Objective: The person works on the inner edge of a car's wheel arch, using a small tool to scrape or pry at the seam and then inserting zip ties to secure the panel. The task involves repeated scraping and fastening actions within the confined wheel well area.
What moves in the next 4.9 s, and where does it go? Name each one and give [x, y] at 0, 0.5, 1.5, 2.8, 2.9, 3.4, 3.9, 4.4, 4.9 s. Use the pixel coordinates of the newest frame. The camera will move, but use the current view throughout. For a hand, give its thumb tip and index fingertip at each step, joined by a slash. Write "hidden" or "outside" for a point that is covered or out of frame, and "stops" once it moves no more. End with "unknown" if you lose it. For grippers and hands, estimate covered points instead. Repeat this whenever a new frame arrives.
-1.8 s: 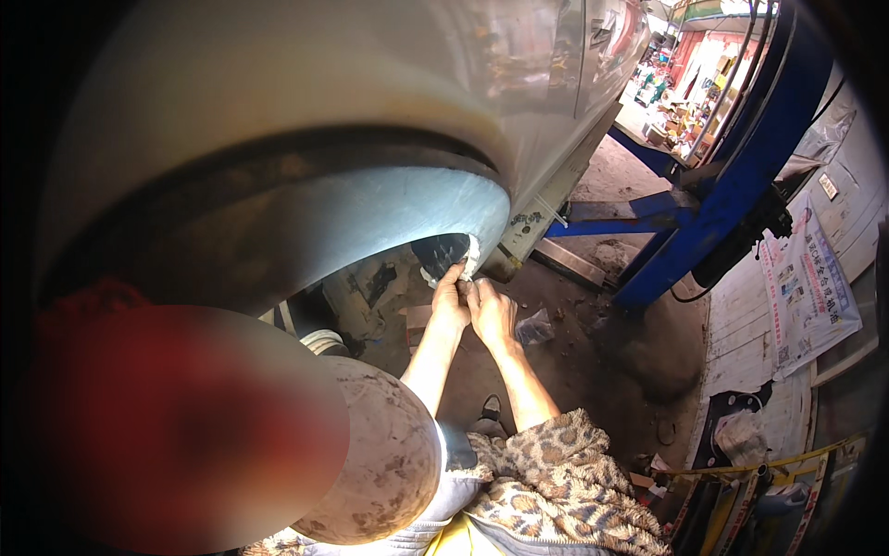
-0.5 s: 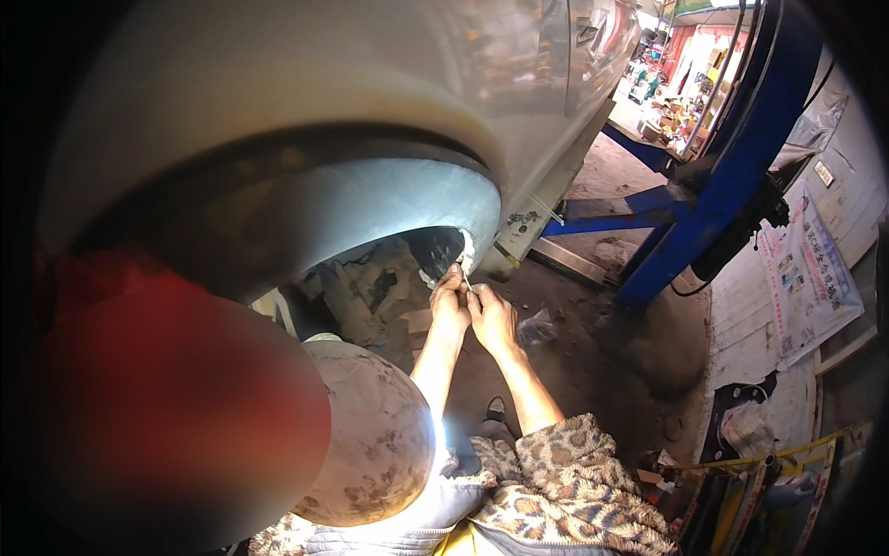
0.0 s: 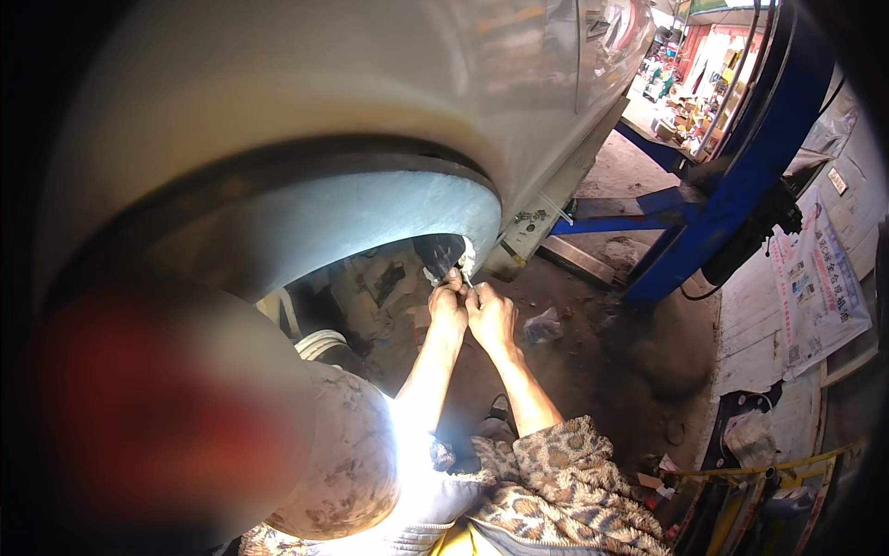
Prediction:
left hand: [448, 270]/[452, 276] [415, 284]/[421, 291] [455, 271]/[431, 248] [452, 281]/[446, 274] [452, 272]/[440, 264] [442, 266]/[434, 263] [440, 290]/[442, 271] [457, 281]/[455, 261] [425, 281]/[434, 281]
right hand: [471, 292]/[477, 296] [468, 298]/[472, 305] [461, 297]/[465, 302] [463, 287]/[467, 288] [465, 287]/[470, 285] [451, 296]/[455, 292] [460, 283]/[462, 290] [465, 273]/[470, 282] [477, 294]/[478, 284]

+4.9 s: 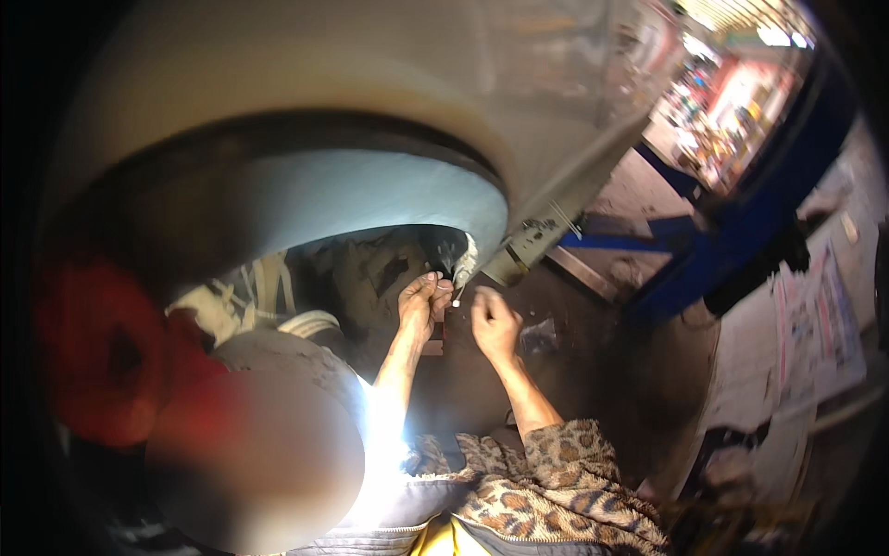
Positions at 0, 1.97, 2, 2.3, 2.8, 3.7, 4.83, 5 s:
white plastic zip tie: [460, 286] [494, 235] [494, 237] [494, 235] [504, 220] [502, 224] [502, 221] [515, 209]
left hand: [431, 275]/[439, 276] [479, 230]/[487, 242] [479, 230]/[487, 242] [479, 227]/[488, 240] [486, 222]/[500, 216] [484, 220]/[492, 217] [482, 217]/[488, 220] [499, 210]/[503, 215]
right hand: [480, 296]/[482, 286] [466, 217]/[457, 218] [467, 218]/[458, 218] [475, 219]/[475, 213] [469, 227]/[462, 222] [471, 219]/[473, 210] [477, 205]/[483, 201] [479, 212]/[485, 205]

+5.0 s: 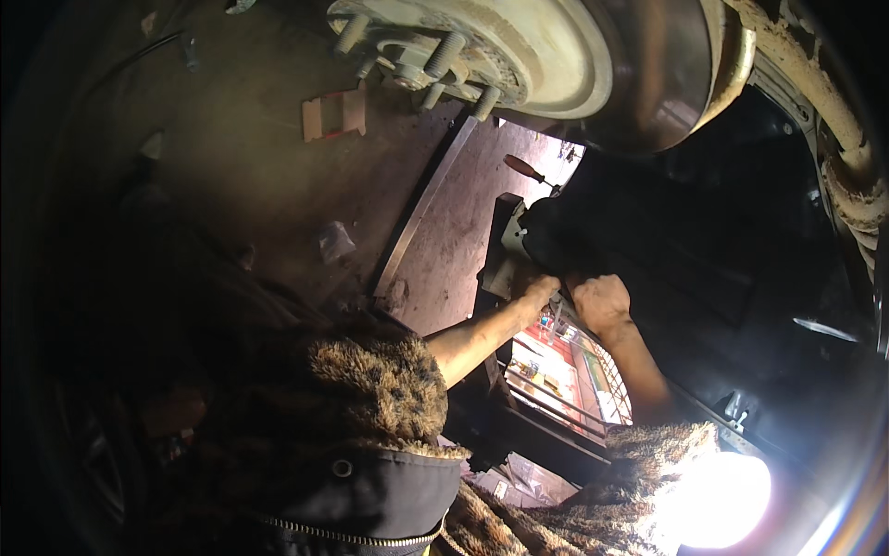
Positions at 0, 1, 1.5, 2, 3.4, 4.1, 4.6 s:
small utility knife: hidden hidden hidden [595, 264] [579, 279] [576, 277] [586, 283]
left hand: [552, 281]/[552, 290] [562, 282]/[566, 290] [562, 274]/[567, 283] [564, 269]/[565, 284] [558, 279]/[563, 286] stops
right hand: [581, 298]/[583, 300] [575, 291]/[581, 287] [583, 284]/[584, 281] [595, 267]/[595, 271] [585, 284]/[585, 280] [584, 277]/[588, 275] [593, 285]/[596, 283]

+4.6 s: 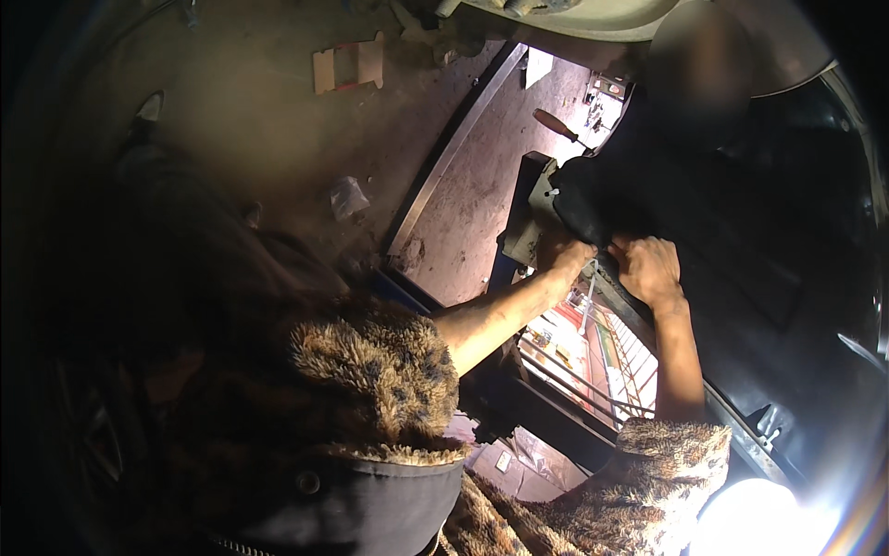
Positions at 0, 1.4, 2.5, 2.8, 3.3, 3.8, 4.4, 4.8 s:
white plastic zip tie: [593, 274] [586, 267] [589, 268] [587, 272] [591, 277] [589, 279] [584, 285] [573, 286]
small utility knife: [608, 249] [601, 247] hidden hidden hidden hidden [596, 250] [585, 245]
left hand: [588, 247]/[587, 256] [589, 240]/[591, 249] [583, 242]/[586, 246] [584, 248]/[588, 256] [592, 246]/[591, 257] [584, 245]/[577, 246] [580, 280]/[581, 263] [569, 269]/[570, 273]
right hand: [616, 252]/[619, 249] [608, 244]/[615, 238] [614, 247]/[612, 239] [619, 253]/[621, 248] [623, 256]/[626, 253] [610, 272]/[607, 261] [607, 261]/[602, 271] [600, 256]/[593, 258]

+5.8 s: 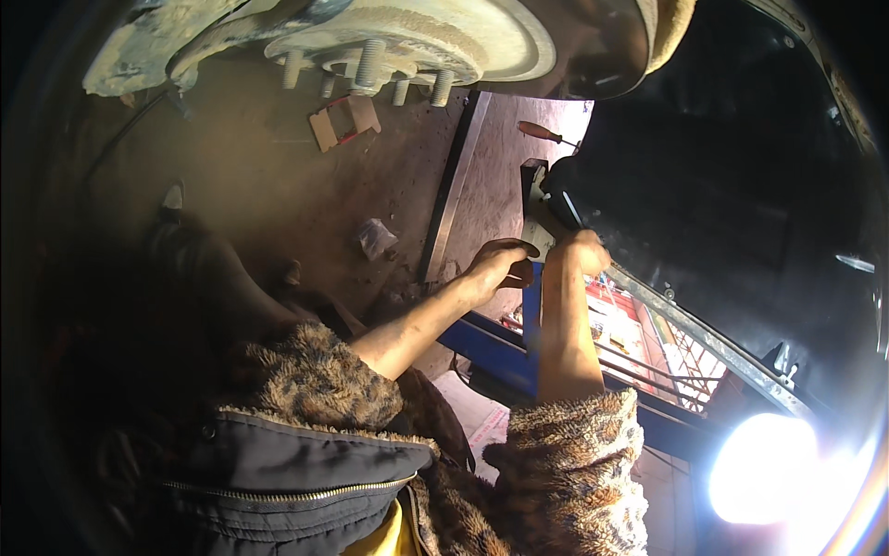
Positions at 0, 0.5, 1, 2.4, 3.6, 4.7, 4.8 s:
white plastic zip tie: hidden hidden [605, 270] [571, 236] [561, 233] [557, 220] [556, 221]
small utility knife: [575, 218] [577, 209] hidden [493, 275] [472, 262] [530, 236] [529, 237]
left hand: [525, 249]/[538, 255] [514, 237]/[523, 244] [489, 207]/[499, 212] [586, 207]/[577, 201] [578, 204]/[578, 199] [543, 210]/[529, 212] [531, 205]/[515, 209]
right hand: [565, 256]/[575, 252] [562, 229]/[572, 234] [594, 204]/[587, 194] [516, 273]/[509, 264] [469, 264]/[466, 257] [518, 233]/[531, 235] [517, 234]/[531, 235]

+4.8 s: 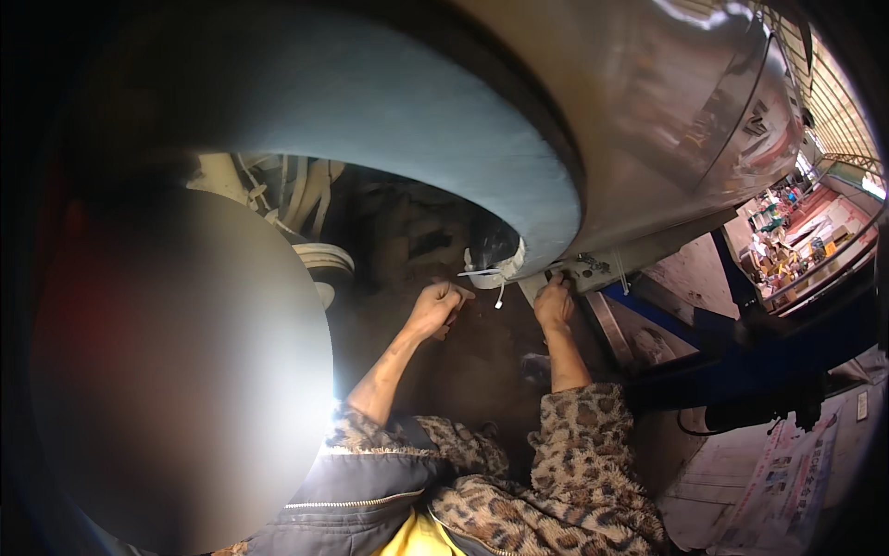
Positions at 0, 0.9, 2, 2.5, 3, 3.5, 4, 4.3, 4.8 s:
white plastic zip tie: [497, 272] [491, 279] [475, 271] [474, 272] [479, 274] stops
left hand: [460, 293]/[456, 306] [476, 263]/[475, 256] [469, 257]/[460, 256] [468, 258]/[458, 257] [466, 260]/[459, 257] [468, 261]/[465, 254] stops
right hand: [542, 286]/[555, 272] [471, 273]/[464, 267] [466, 294]/[473, 285] [472, 295]/[472, 281] [482, 281]/[486, 285] [468, 278]/[476, 266] [474, 275]/[481, 265] stops

